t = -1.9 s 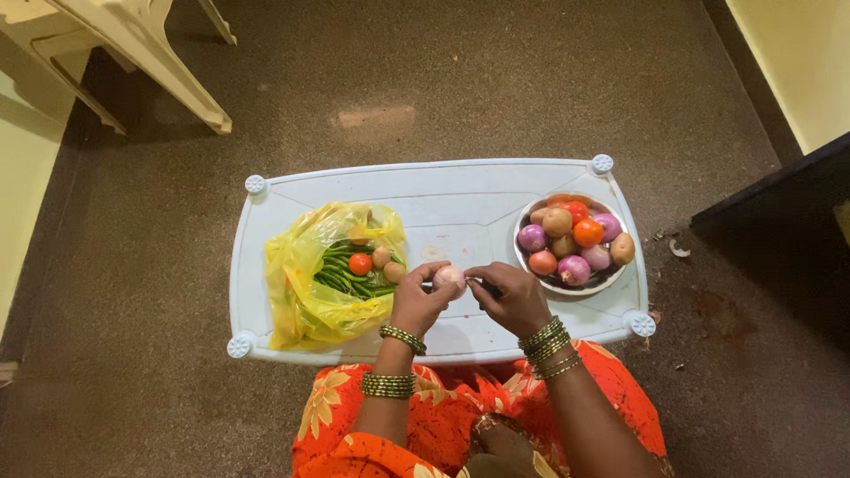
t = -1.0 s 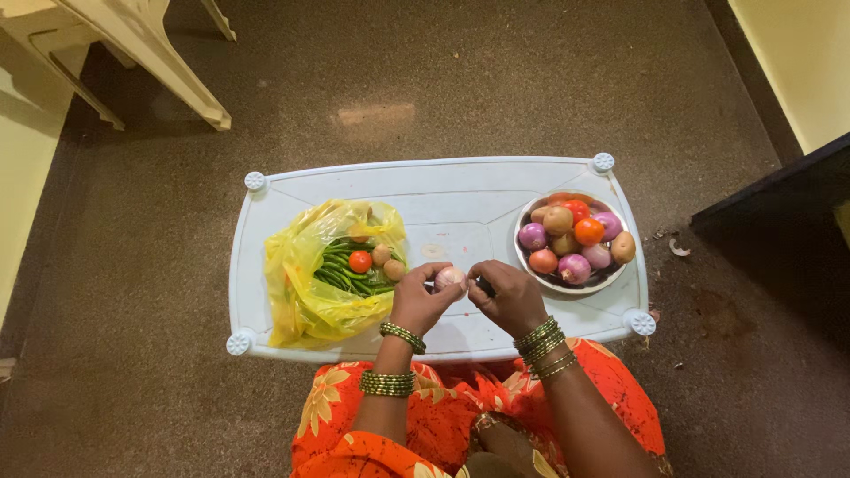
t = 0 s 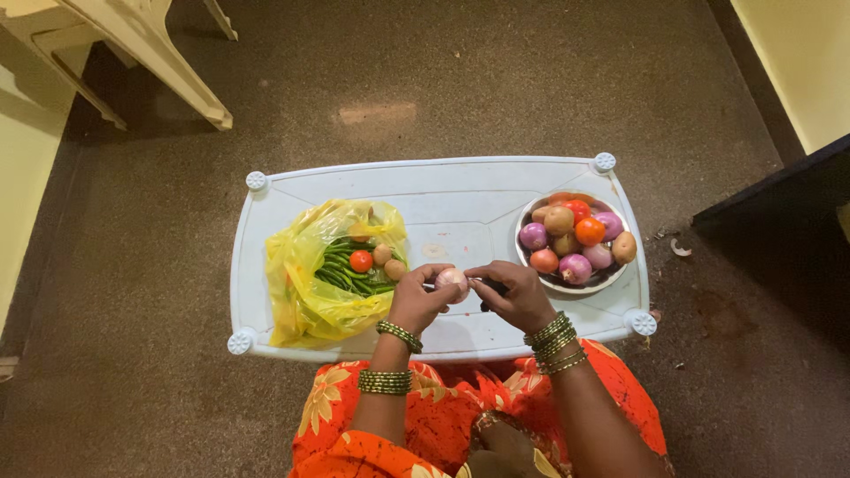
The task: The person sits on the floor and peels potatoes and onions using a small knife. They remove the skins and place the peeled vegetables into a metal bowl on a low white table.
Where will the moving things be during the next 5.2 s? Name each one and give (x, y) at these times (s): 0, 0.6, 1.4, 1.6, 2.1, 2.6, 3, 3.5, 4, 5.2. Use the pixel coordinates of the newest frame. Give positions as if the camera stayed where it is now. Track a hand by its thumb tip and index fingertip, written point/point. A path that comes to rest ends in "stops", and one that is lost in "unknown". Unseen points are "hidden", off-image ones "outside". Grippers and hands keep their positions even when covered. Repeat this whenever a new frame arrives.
small black cloth: (493, 287) (496, 287) (476, 272) (482, 270) (491, 264) (491, 271) (501, 278) (504, 274) stops
left hand: (459, 286)/(453, 272) (458, 282)/(456, 273) (455, 277)/(456, 264) (459, 281)/(458, 266) (459, 276)/(457, 261) (463, 280)/(462, 262) (462, 280)/(459, 259) (461, 282)/(460, 261) (460, 279)/(461, 261) (438, 267)/(459, 262)
right hand: (472, 284)/(468, 275) (478, 276)/(473, 270) (480, 274)/(470, 257) (487, 273)/(474, 260) (486, 266)/(485, 248) (496, 274)/(480, 257) (503, 261)/(491, 261) (485, 268)/(481, 264) (487, 267)/(486, 268) (498, 259)/(497, 262)

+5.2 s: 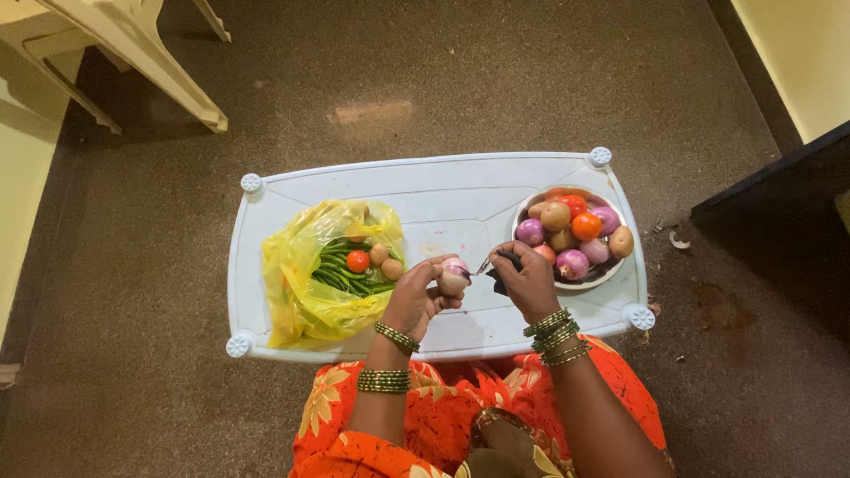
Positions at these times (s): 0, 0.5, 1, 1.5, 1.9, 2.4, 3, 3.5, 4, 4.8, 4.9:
pale purple onion: (453, 276) (451, 274) (450, 273) (446, 272) (442, 277) (436, 265) (441, 270) (444, 272) (446, 277) (455, 286) (455, 286)
small black cloth: (505, 268) (496, 274) (487, 257) (481, 263) (455, 277) (472, 270) (484, 278) (483, 277) (488, 274) (497, 268) (497, 268)
left hand: (434, 265)/(455, 260) (431, 261)/(451, 256) (433, 262)/(447, 256) (426, 261)/(447, 257) (431, 262)/(445, 256) (417, 256)/(436, 249) (424, 258)/(442, 253) (426, 258)/(444, 255) (430, 260)/(449, 260) (443, 265)/(457, 266) (444, 266)/(457, 264)
right hand: (493, 256)/(493, 259) (478, 268)/(478, 268) (484, 267)/(486, 245) (485, 270)/(475, 249) (472, 284)/(457, 266) (477, 279)/(464, 261) (465, 276)/(468, 266) (467, 274)/(471, 270) (473, 271)/(478, 267) (483, 264)/(487, 261) (483, 263)/(487, 260)

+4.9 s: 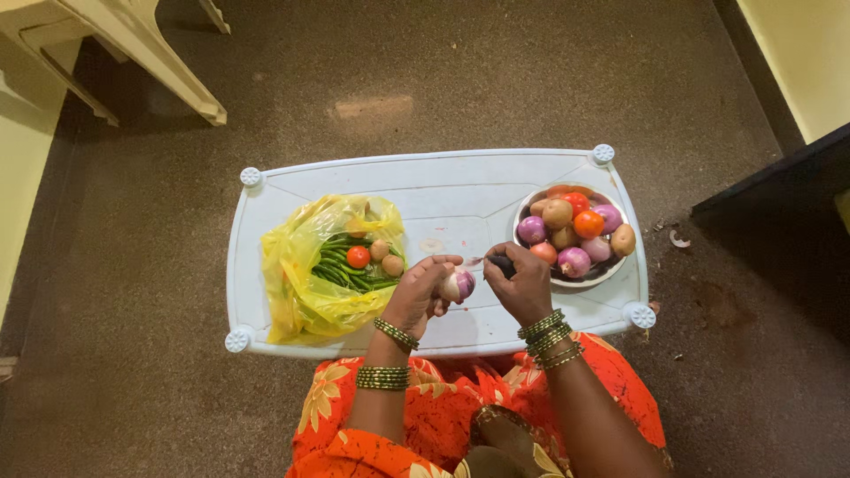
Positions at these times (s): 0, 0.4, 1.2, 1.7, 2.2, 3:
small black cloth: (499, 266) (498, 262) (464, 264) (473, 260) stops
right hand: (486, 261)/(490, 257) (487, 254)/(492, 247) (476, 270)/(463, 254) (478, 267)/(474, 248) stops

